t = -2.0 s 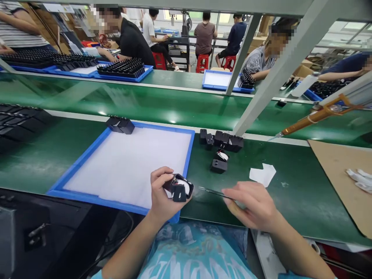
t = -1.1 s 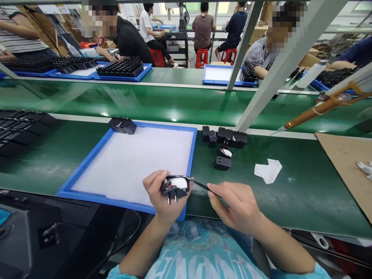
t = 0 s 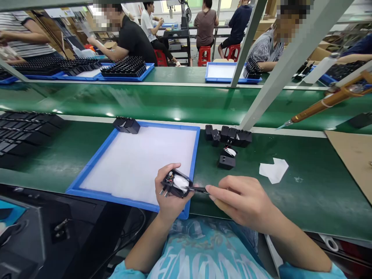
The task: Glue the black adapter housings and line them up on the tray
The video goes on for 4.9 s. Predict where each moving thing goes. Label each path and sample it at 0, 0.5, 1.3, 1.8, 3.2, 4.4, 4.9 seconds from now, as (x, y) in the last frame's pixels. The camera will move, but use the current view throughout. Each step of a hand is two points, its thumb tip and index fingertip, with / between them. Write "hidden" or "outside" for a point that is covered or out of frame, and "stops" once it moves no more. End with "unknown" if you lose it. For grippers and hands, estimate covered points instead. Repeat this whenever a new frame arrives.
black adapter housing: (177, 184) (173, 186) (174, 189) (173, 187) (163, 163) (168, 167) (172, 168)
black tweezers: (203, 190) (203, 199) (205, 186) (202, 188) (231, 184) stops
gold glue dispenser gun: (327, 102) (327, 102) (327, 102) (327, 102) (327, 102) (329, 100) (343, 98)
left hand: (196, 185)/(171, 166) (195, 193)/(167, 173) (191, 185)/(167, 174) (192, 187)/(168, 172) (169, 166)/(164, 149) (172, 167)/(178, 159) (170, 169)/(180, 162)
right hand: (220, 195)/(211, 190) (220, 204)/(211, 200) (219, 191)/(212, 186) (216, 193)/(209, 189) unknown

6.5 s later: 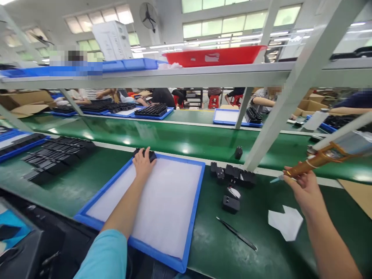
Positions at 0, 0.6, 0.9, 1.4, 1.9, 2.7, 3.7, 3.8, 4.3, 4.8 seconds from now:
black adapter housing: (238, 153) (238, 153) (238, 153) (229, 146) (195, 194) (183, 193) (188, 191) (190, 192) (195, 192) (195, 191)
gold glue dispenser gun: (317, 161) (321, 160) (321, 161) (323, 161) (321, 183) (283, 187) (255, 165) (256, 167) stops
left hand: (155, 157)/(146, 148) (164, 156)/(160, 162) (214, 153)/(211, 145) (218, 150)/(214, 143) (189, 199)/(193, 180) (190, 199)/(191, 180) (190, 197)/(189, 188) (190, 198)/(189, 188) (195, 199)/(196, 187) (194, 199)/(196, 185)
right hand: (279, 176)/(295, 164) (285, 173)/(295, 165) (288, 172)/(292, 167) (286, 174)/(289, 171) (287, 178)/(285, 173) (258, 184)/(256, 171) (253, 174)/(233, 162) (251, 176)/(233, 164) (249, 176)/(234, 167) (249, 174)/(233, 169)

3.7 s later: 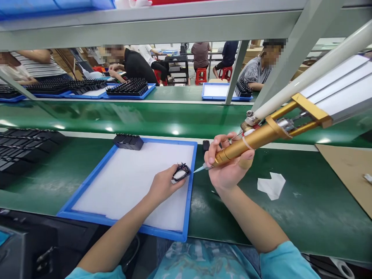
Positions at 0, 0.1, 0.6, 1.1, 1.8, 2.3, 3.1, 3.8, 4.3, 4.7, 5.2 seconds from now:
black adapter housing: (181, 174) (183, 175) (189, 176) (189, 174) (196, 176) (198, 181) (195, 175) (199, 170) (196, 172) (198, 177) (201, 180)
black tweezers: (214, 191) (214, 191) (214, 191) (214, 191) (214, 191) (214, 191) (214, 191) (214, 191) (215, 187) (209, 172) (209, 177)
gold glue dispenser gun: (259, 138) (260, 139) (263, 141) (262, 138) (262, 141) (263, 145) (297, 154) (310, 125) stops
left hand: (184, 178)/(182, 169) (184, 178)/(183, 169) (190, 180)/(189, 168) (189, 180)/(189, 166) (194, 182)/(195, 170) (197, 185)/(196, 171) (191, 181)/(194, 169) (194, 180)/(195, 169) (194, 181)/(197, 169) (198, 187)/(202, 173) (198, 190)/(205, 176)
right hand: (255, 149)/(230, 137) (253, 151)/(230, 140) (250, 151)/(232, 143) (250, 149)/(230, 146) (256, 152)/(233, 138) (255, 158)/(228, 148) (266, 158)/(271, 147) (240, 195)/(239, 190) (231, 197)/(223, 191) (223, 187)/(218, 183) (220, 191)/(214, 188)

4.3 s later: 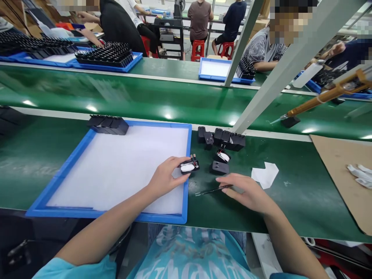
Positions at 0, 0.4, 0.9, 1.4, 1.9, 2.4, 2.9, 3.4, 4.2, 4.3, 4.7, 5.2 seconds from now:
black adapter housing: (189, 166) (192, 171) (194, 176) (194, 175) (173, 159) (169, 160) (170, 162) (172, 162) (162, 163) (161, 160) (127, 125) (129, 127)
black tweezers: (214, 190) (210, 176) (206, 181) (209, 178) (212, 189) stops
left hand: (186, 172)/(190, 159) (190, 178)/(196, 164) (191, 182)/(199, 167) (191, 182)/(197, 168) (173, 165)/(172, 155) (171, 156)/(176, 150) (172, 162)/(175, 148) (174, 160)/(178, 158) (157, 148)/(173, 147) (159, 147)/(170, 143) (137, 124)/(131, 118) (180, 115)/(174, 101)
right hand: (226, 188)/(218, 183) (219, 180)/(213, 176) (214, 184)/(208, 180) (219, 183)/(211, 178) (222, 189)/(215, 188) stops

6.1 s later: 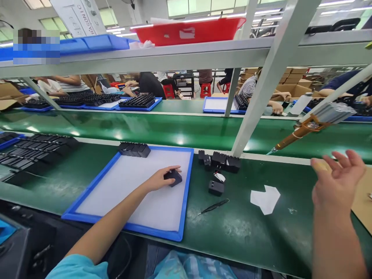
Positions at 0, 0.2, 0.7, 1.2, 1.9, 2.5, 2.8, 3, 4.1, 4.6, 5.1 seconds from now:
black adapter housing: (173, 177) (175, 181) (173, 183) (172, 183) (173, 182) (167, 175) (166, 175) (167, 177) (177, 182) (174, 181) (168, 191)
gold glue dispenser gun: (300, 133) (300, 133) (287, 142) (280, 152) (203, 166) (176, 146) (175, 143) (174, 144) (198, 150) (206, 155) (237, 167)
left hand: (176, 180)/(182, 168) (178, 177)/(183, 170) (180, 178)/(186, 176) (180, 179)/(186, 176) (176, 184)/(181, 175) (176, 183)/(176, 171) (175, 183)/(175, 171) (175, 183)/(175, 173) (183, 188)/(184, 176) (181, 188)/(179, 176) (172, 197)/(174, 182)
right hand: (303, 160)/(341, 149) (303, 151)/(326, 143) (281, 153)/(286, 143) (272, 161)/(278, 151) (238, 168)/(235, 157) (210, 154)/(204, 146) (209, 155)/(204, 148) (209, 155)/(204, 153) (208, 163)/(198, 156) (209, 165)/(199, 154) (232, 174)/(240, 158)

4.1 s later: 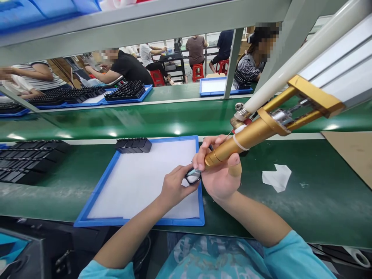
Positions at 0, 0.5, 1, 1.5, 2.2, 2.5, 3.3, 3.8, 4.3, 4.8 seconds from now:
black adapter housing: (193, 176) (189, 174) (186, 185) (191, 185) (193, 185) (196, 189) (199, 191) (181, 185) (182, 187) (183, 188)
black tweezers: (223, 196) (223, 196) (223, 196) (223, 196) (223, 191) (212, 189) (211, 192) (229, 196) (227, 195) (227, 193)
gold glue dispenser gun: (249, 137) (250, 140) (286, 151) (329, 136) (316, 103) stops
left hand: (195, 179)/(195, 167) (193, 179)/(189, 167) (185, 189)/(185, 175) (193, 189)/(189, 177) (195, 191)/(194, 176) (197, 195)/(198, 181) (200, 199)/(200, 183) (183, 191)/(181, 179) (181, 186)/(189, 175) (185, 189)/(188, 180)
right hand: (234, 152)/(217, 144) (235, 154)/(218, 142) (256, 160)/(261, 141) (287, 158)/(323, 144) (227, 196)/(222, 192) (221, 192)/(216, 192) (220, 194)/(214, 192) (231, 199)/(225, 197) (230, 196)/(225, 195) (230, 196)/(224, 194)

